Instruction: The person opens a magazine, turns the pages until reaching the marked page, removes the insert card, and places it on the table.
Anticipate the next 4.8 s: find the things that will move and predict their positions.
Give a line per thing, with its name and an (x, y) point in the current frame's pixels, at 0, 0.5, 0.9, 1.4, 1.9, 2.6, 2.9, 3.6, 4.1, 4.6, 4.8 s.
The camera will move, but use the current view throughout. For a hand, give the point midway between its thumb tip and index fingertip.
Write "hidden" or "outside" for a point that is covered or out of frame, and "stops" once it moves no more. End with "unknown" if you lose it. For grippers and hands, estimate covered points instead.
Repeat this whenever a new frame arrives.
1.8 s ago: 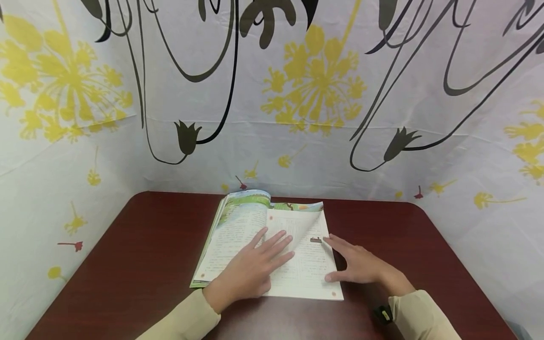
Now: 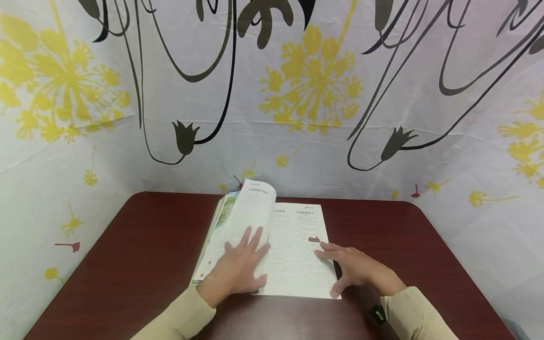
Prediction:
left hand: (271, 259) (267, 255) (267, 256) (266, 256) (266, 256) (285, 268) (286, 275) (283, 259) (285, 250) (281, 254) (276, 258)
right hand: (328, 273) (329, 273) (329, 273) (329, 272) (327, 271) (324, 266) (321, 257) (329, 246) (329, 251) (328, 272) (328, 272)

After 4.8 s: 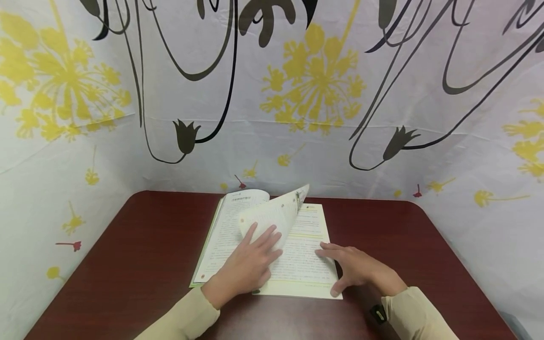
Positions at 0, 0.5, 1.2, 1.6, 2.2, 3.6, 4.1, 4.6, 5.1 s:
right hand: (329, 272) (328, 273) (329, 273) (328, 273) (329, 273) (323, 266) (327, 254) (333, 240) (328, 241)

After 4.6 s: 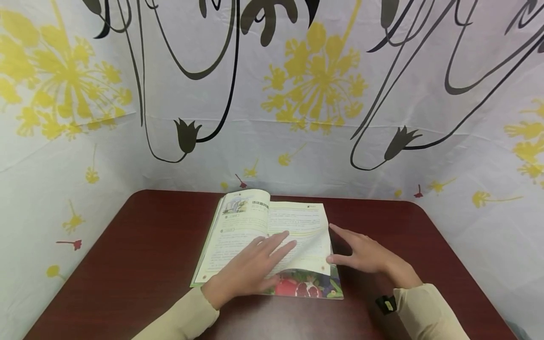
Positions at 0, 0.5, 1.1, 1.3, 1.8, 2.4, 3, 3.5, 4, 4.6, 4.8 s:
left hand: (293, 258) (290, 267) (277, 264) (274, 263) (271, 265) (268, 264) (267, 260) stops
right hand: (334, 240) (329, 241) (322, 260) (321, 261) (320, 249) (314, 242) (310, 242) (309, 242) (314, 233) (318, 228) (317, 226)

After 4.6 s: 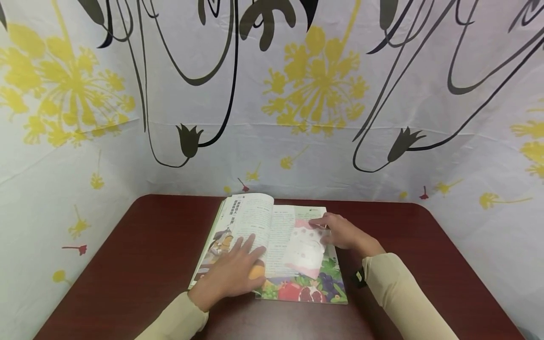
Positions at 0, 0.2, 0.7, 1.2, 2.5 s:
pink and white insert card: (306, 247) (305, 248) (310, 245) (333, 240) (370, 256)
right hand: (321, 231) (320, 228) (325, 223) (348, 217) (383, 234)

